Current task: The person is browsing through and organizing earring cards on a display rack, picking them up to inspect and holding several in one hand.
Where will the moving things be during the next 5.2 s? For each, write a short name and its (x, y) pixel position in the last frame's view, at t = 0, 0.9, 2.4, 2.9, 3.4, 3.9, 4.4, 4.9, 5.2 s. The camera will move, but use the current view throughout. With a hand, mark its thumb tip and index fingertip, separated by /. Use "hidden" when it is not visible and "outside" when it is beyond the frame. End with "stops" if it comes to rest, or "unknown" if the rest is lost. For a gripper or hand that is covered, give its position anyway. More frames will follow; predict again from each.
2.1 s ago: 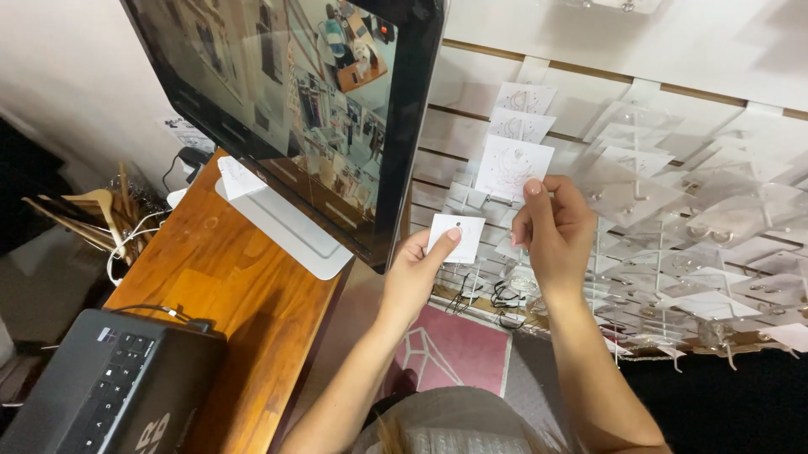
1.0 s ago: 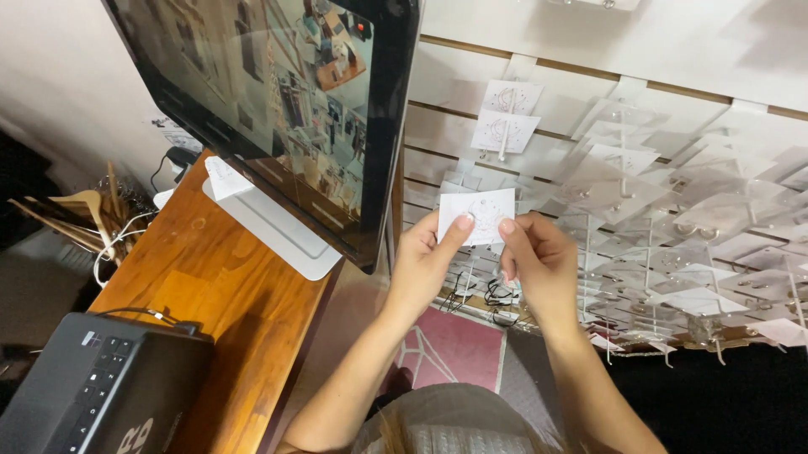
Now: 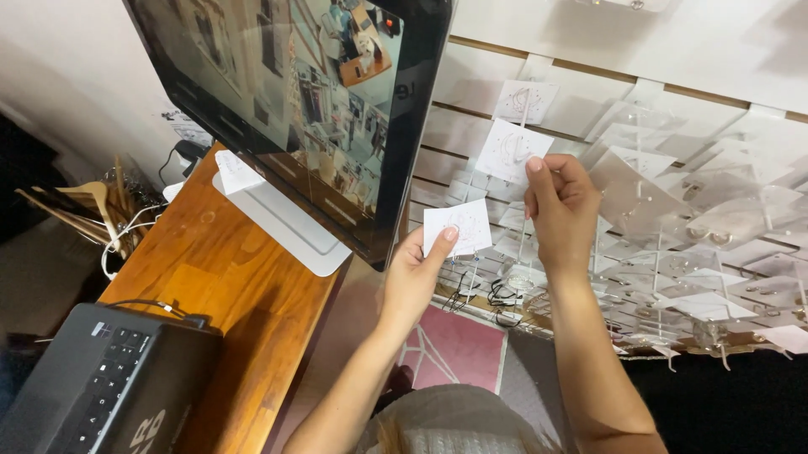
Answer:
white earring card with moon print: (513, 153) (520, 173) (477, 200) (472, 204) (470, 207) (478, 208) (482, 207) (470, 203) (471, 204)
white earring card with moon print: (524, 102) (524, 102) (526, 103) (521, 149) (522, 177) (557, 174) (550, 168) (532, 163) (528, 164)
left hand: (455, 230)/(457, 228) (471, 224)/(473, 238) (467, 214)/(462, 210) stops
right hand: (535, 160)/(527, 165) (544, 176)/(535, 182) (539, 122)/(525, 125) (538, 163)/(522, 169) (542, 187)/(525, 191) (579, 186)/(560, 193) (575, 177)/(553, 182) (551, 168)/(541, 189) (544, 168)/(538, 198)

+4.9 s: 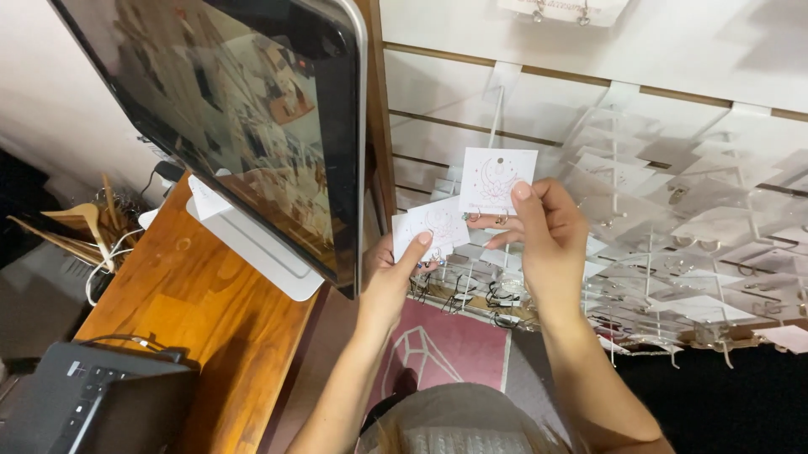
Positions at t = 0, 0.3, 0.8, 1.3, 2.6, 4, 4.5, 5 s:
white earring card with moon print: (437, 226) (438, 226) (433, 227) (438, 228) (440, 222) (472, 198) (473, 149) (486, 132)
white earring card with moon print: (497, 182) (493, 184) (483, 194) (491, 194) (495, 109) stops
right hand: (521, 184)/(512, 205) (512, 186)/(509, 216) (505, 197)/(503, 227) (508, 197)/(508, 227) (488, 203)/(473, 211) (507, 179)/(505, 202) (507, 145)/(498, 157) (487, 203)/(461, 209)

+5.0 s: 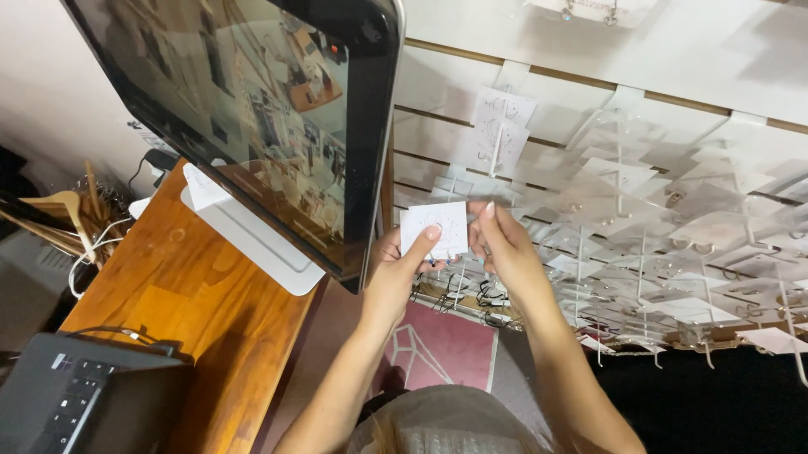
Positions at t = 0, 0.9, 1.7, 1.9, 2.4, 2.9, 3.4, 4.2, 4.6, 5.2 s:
small white earring card with lotus print: hidden (433, 236) (435, 233) (439, 228) (479, 216) (488, 195) (485, 177) (631, 196) stops
white earring card with moon print: (437, 231) (486, 198) (490, 156) (619, 166) stops
white earring card with moon print: hidden hidden hidden hidden hidden hidden hidden outside outside (754, 297)
left hand: (440, 226)/(439, 227) (423, 224)/(433, 226) (425, 231)/(430, 218) (436, 227)/(434, 213) (471, 204)/(468, 174) (474, 179)/(475, 151) (471, 185)/(447, 156) (559, 338)/(548, 326) (690, 392)/(678, 383) outside
right hand: (493, 202)/(465, 207) (517, 182)/(514, 198) (522, 150)/(514, 160) (532, 179)/(522, 170) (519, 197)/(510, 205) (527, 168)/(517, 179) (517, 186)/(511, 186) (731, 291)/(722, 288) outside outside

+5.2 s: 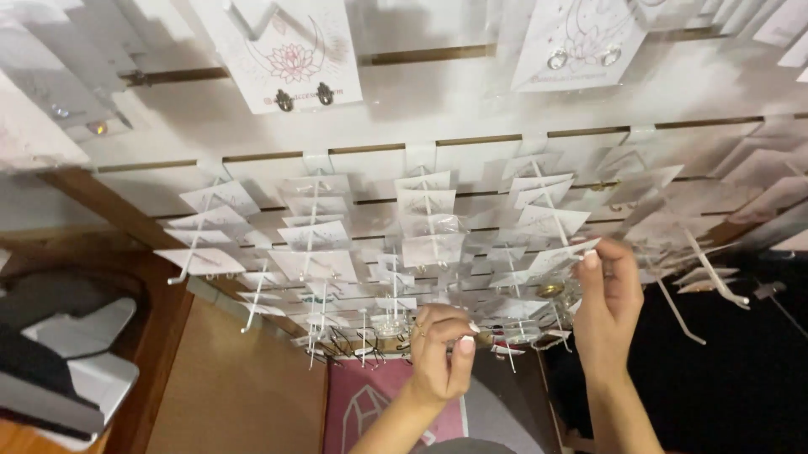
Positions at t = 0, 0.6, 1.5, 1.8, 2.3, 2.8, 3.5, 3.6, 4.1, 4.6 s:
white earring card with moon print: (559, 259) (564, 269) (475, 266) (472, 269) (459, 269) (466, 249) (454, 272) (453, 271) (453, 262) (446, 260)
white earring card with moon print: (552, 222) (552, 222) (552, 222) (554, 209) (548, 233) (563, 264) (525, 279) (522, 277) (507, 267) (493, 265)
white earring card with moon print: (543, 195) (543, 195) (543, 195) (543, 195) (543, 195) (543, 195) (543, 195) (543, 195) (560, 170) (559, 179)
left hand: (466, 340)/(471, 332) (485, 280)/(475, 278) (491, 270)/(486, 278) (466, 272)/(455, 275) (449, 274)/(451, 264) (478, 256)/(484, 241) (510, 285)/(487, 255) (509, 284)/(488, 256) (497, 272)/(478, 250) (485, 269)/(468, 247)
right hand: (592, 258)/(587, 247) (612, 271)/(601, 278) (599, 216)/(596, 206) (586, 220)/(582, 222) (580, 231)/(573, 230) (583, 253)/(570, 260) (598, 220)/(622, 196) (597, 200)/(610, 186) (570, 186)/(579, 182) (578, 177)/(597, 171)

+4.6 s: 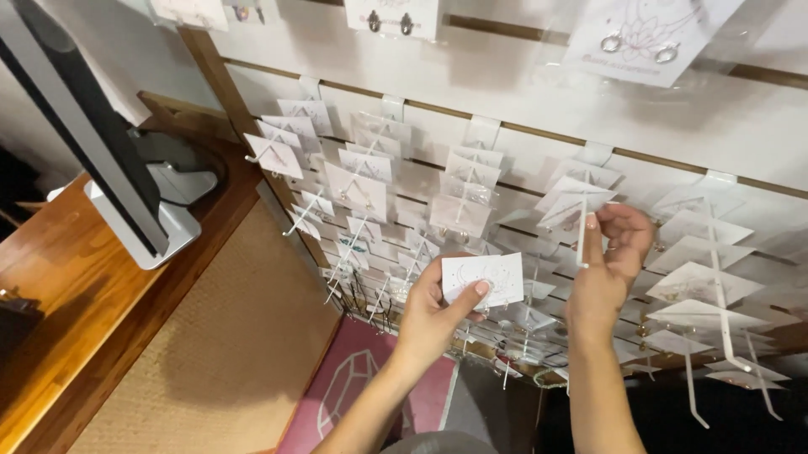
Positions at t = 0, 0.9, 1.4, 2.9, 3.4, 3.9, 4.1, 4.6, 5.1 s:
white earring card with moon print: (457, 281) (447, 274) (456, 274) (484, 277) (473, 265) (478, 267) (476, 265) (481, 260) (473, 269)
white earring card with moon print: (492, 280) (490, 274) (498, 276) (523, 272) (511, 259) (516, 249) hidden hidden hidden
white earring card with moon print: (576, 209) (576, 208) (576, 210) (574, 274) (552, 290) (533, 276) (531, 272) (533, 268) (519, 281)
white earring card with moon print: (572, 192) (572, 192) (572, 192) (572, 192) (572, 192) (572, 192) (572, 192) (578, 207) (573, 258)
left hand: (486, 286)/(474, 263) (473, 282)/(467, 257) (481, 285)/(478, 260) (497, 291)/(498, 293) (500, 262)/(504, 276) (520, 281)/(513, 268) (515, 280)/(508, 266) (518, 276)/(510, 263) (504, 283)/(501, 284)
right hand: (598, 214)/(619, 211) (587, 220)/(609, 211) (588, 222)/(592, 218) (603, 271)/(590, 269) (578, 276)/(573, 278) (549, 273)/(550, 275) (599, 245)/(610, 238) (603, 223)/(592, 227) (598, 270)/(597, 271)

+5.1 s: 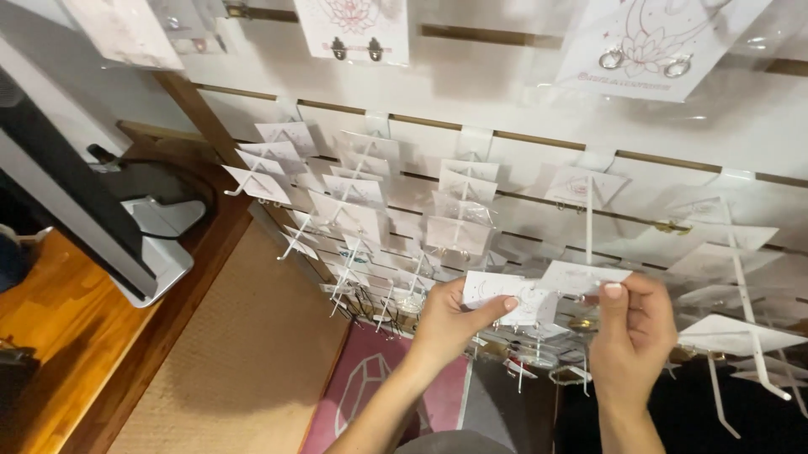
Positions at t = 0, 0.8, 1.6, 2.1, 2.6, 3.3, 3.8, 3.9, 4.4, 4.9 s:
white earring card with moon print: (477, 290) (465, 292) (459, 297) (447, 297) (441, 294) (442, 303) stops
white earring card with moon print: (528, 304) (497, 300) hidden hidden hidden hidden hidden hidden hidden hidden
white earring card with moon print: (585, 280) (544, 304) (516, 308) (502, 308) (496, 301) (500, 312) stops
small white earring card with lotus print: (587, 188) (587, 188) (588, 186) (585, 222) (584, 259) (578, 292) (584, 303) (582, 305) (581, 302) (588, 296)
left hand: (512, 304)/(509, 304) (503, 303)/(505, 295) (498, 309)/(491, 310) (484, 307)/(440, 328) (483, 301)/(472, 294) (479, 311)/(470, 305) (489, 311)/(477, 303) (489, 312)/(477, 305) (490, 315)/(479, 303) (482, 312)/(474, 303)
right hand: (612, 284)/(611, 284) (574, 300)/(571, 313) (601, 215)/(609, 202) (606, 229)/(603, 228) (600, 279)/(597, 285) (603, 298)/(592, 305) (613, 305)/(603, 316) (615, 306)/(601, 317) (610, 310)/(596, 312) (619, 301)/(603, 312)

